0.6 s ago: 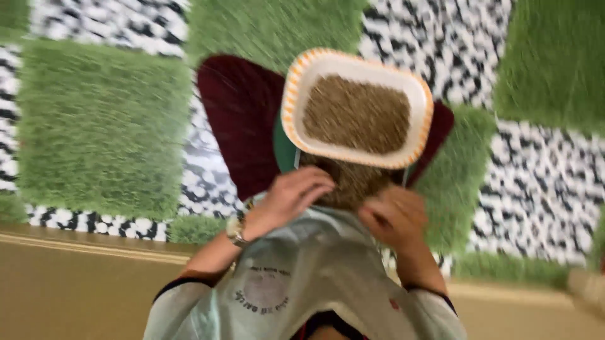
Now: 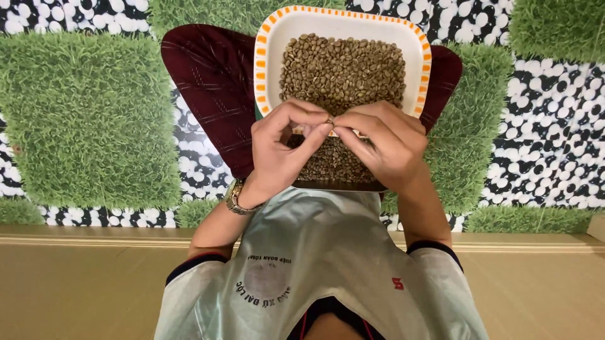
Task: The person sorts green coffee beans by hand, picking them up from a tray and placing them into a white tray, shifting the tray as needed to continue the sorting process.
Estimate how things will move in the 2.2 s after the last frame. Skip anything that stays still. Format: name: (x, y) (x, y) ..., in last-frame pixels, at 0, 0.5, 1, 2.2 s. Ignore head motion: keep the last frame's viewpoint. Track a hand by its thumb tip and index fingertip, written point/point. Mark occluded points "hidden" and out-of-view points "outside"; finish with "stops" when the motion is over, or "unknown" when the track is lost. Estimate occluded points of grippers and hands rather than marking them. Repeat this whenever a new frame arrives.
white tray with orange-striped rim: (341, 72) (341, 72) (337, 74) (325, 87)
dark metal tray of coffee beans: (338, 154) (338, 154) (335, 150) (322, 148)
round green plastic base: hidden hidden (333, 128) (344, 88)
left hand: (327, 124)/(327, 118) (300, 77)/(310, 70) (257, 73)/(265, 53) (268, 81)/(268, 71)
right hand: (341, 119)/(336, 115) (362, 93)/(362, 82) (441, 60)/(416, 56) (423, 62)/(404, 45)

